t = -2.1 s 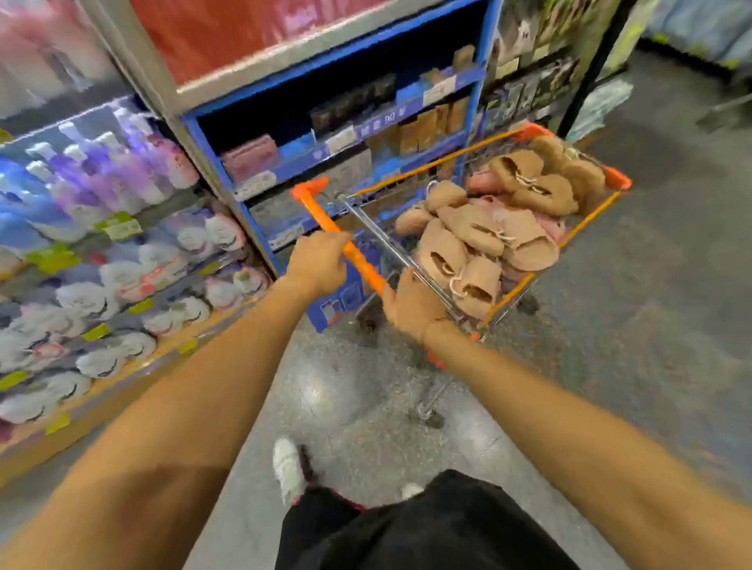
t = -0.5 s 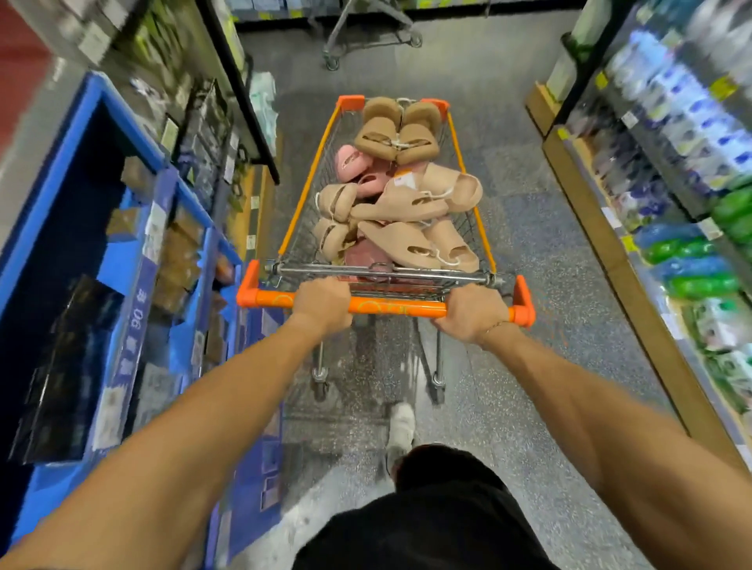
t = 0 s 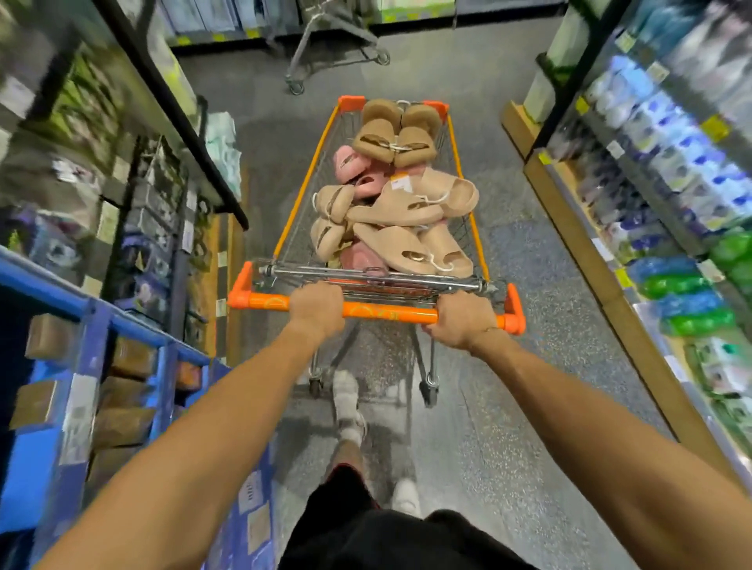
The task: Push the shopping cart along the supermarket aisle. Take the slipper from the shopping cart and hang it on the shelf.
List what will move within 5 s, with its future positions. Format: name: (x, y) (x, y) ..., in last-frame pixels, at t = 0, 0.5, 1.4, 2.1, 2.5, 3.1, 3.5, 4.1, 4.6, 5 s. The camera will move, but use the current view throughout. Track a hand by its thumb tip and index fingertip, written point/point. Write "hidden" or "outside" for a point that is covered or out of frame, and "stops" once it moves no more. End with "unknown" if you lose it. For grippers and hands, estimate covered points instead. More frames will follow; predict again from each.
shopping cart with orange handle: (385, 221) (395, 103) outside outside outside outside outside outside outside outside
left hand: (336, 315)/(329, 309) (348, 175)/(346, 169) (416, 11)/(411, 7) outside outside outside outside outside outside outside
right hand: (421, 323)/(444, 320) (414, 183)/(434, 186) (456, 26)/(464, 28) outside outside outside outside outside outside outside

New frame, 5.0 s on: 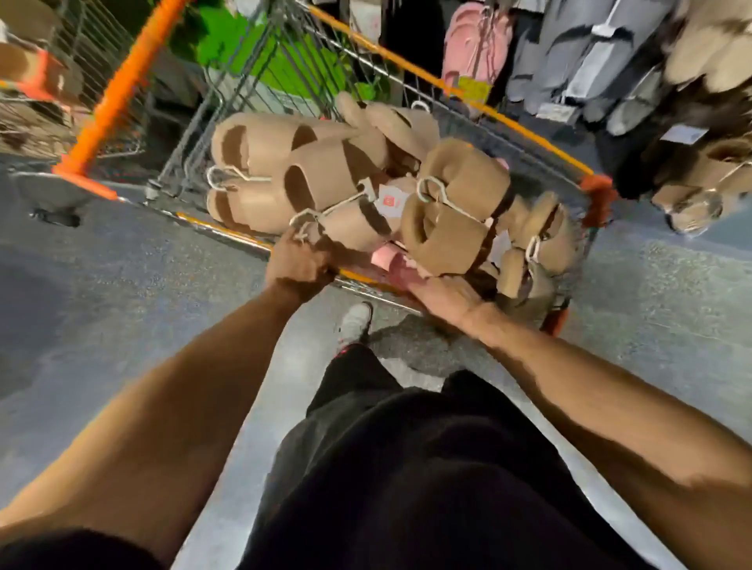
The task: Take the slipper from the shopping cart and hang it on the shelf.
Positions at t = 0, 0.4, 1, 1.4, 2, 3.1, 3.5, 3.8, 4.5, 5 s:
shopping cart with orange handle: (370, 194) (370, 223) (327, 247) (285, 241) (266, 254) (266, 254) (266, 254) hidden hidden hidden
pair of tan slippers: (535, 256) (535, 256) (535, 256) (535, 256) (401, 261) (333, 111) outside outside hidden hidden
left hand: (330, 278)/(329, 254) (396, 283)/(372, 277) (346, 316)/(330, 308) (295, 315)/(292, 288) (386, 315)/(363, 309) (231, 38)/outside unknown
right hand: (407, 292)/(407, 283) (436, 306)/(439, 305) (391, 338)/(392, 335) (346, 323)/(356, 324) (425, 243)/(406, 226) outside unknown

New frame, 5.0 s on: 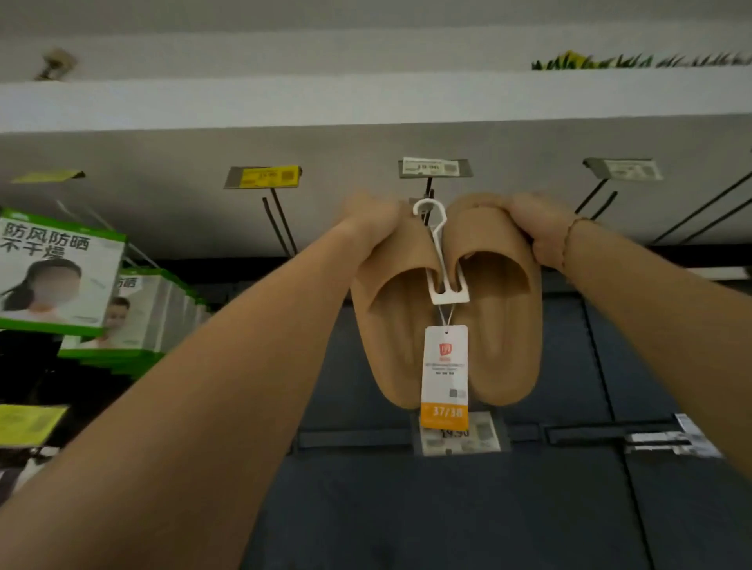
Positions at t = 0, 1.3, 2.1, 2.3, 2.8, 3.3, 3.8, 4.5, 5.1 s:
pair of tan slippers: (447, 296) (442, 285) (453, 314) (447, 309) (446, 326) (436, 340) (431, 370) (442, 284) (431, 308)
left hand: (387, 199)/(385, 208) (391, 185)/(387, 193) (414, 223)/(424, 185) (413, 218)/(426, 185) (412, 256)/(418, 234) (408, 278)/(411, 270) (402, 316)/(406, 295) (408, 215)/(406, 200) (398, 242)/(398, 231)
right hand: (474, 199)/(485, 211) (482, 200)/(474, 211) (476, 222)/(485, 226) (475, 223)/(480, 224) (461, 242)/(466, 243) (446, 267)/(455, 270) (434, 301)/(441, 303) (480, 203)/(490, 208) (453, 226)/(461, 230)

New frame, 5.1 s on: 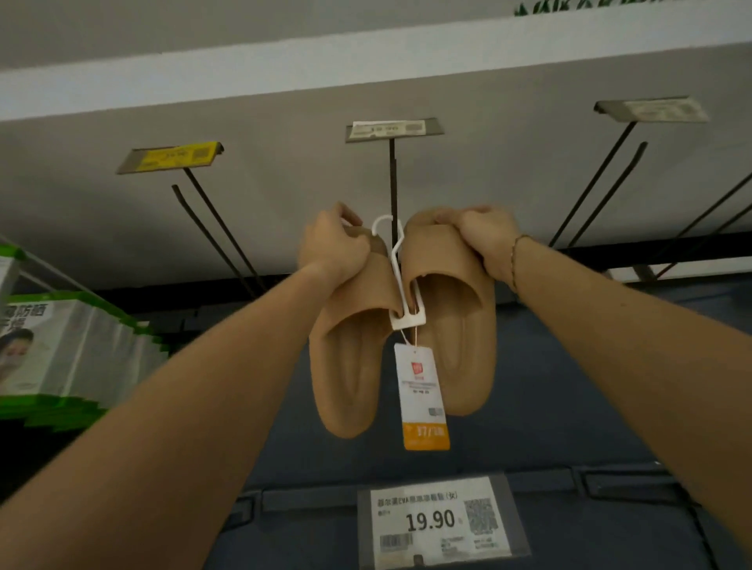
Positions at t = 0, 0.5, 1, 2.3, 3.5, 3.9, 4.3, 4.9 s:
pair of tan slippers: (403, 317) (411, 378) (406, 391) hidden hidden (400, 417) stops
left hand: (364, 238)/(364, 224) (387, 333)/(369, 305) (366, 379)/(363, 381) unknown
right hand: (432, 211)/(444, 218) (434, 304)/(448, 290) (423, 371)/(425, 360) unknown

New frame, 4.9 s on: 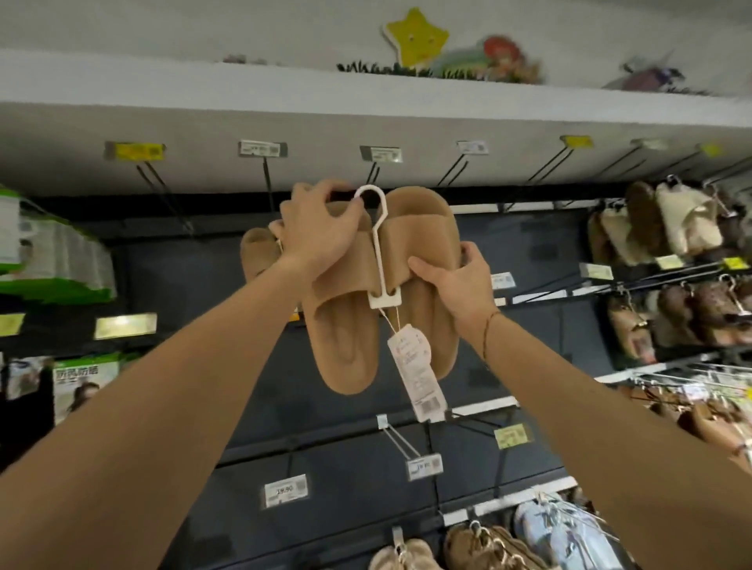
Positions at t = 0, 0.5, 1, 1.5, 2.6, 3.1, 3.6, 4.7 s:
pair of tan slippers: (382, 288) (306, 272) (269, 227) (273, 235) (259, 278) hidden hidden hidden
left hand: (364, 196)/(356, 189) (276, 236)/(256, 257) (246, 190)/(233, 208) (247, 208)/(218, 204) (199, 292)/(200, 302) unknown
right hand: (408, 259)/(439, 249) (319, 233)/(356, 229) (275, 202)/(296, 200) (280, 209)/(304, 207) (237, 275)/(251, 276) unknown

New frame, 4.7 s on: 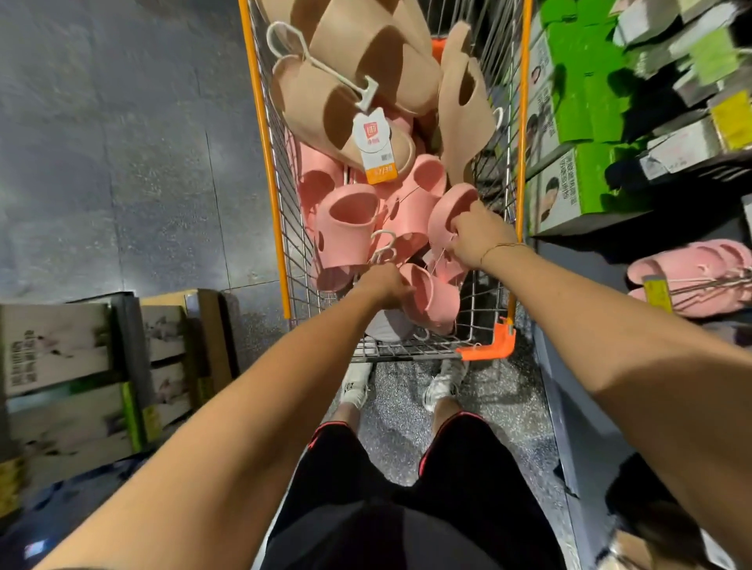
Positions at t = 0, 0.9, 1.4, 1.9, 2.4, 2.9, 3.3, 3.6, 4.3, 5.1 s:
pair of pink slippers: (439, 264) (451, 210) (424, 151) outside hidden hidden hidden hidden hidden hidden
left hand: (411, 288)/(399, 288) (411, 138)/(398, 133) (375, 28)/(371, 51) outside unknown
right hand: (452, 242)/(457, 231) (478, 145)/(489, 153) (445, 100)/(455, 113) outside outside unknown

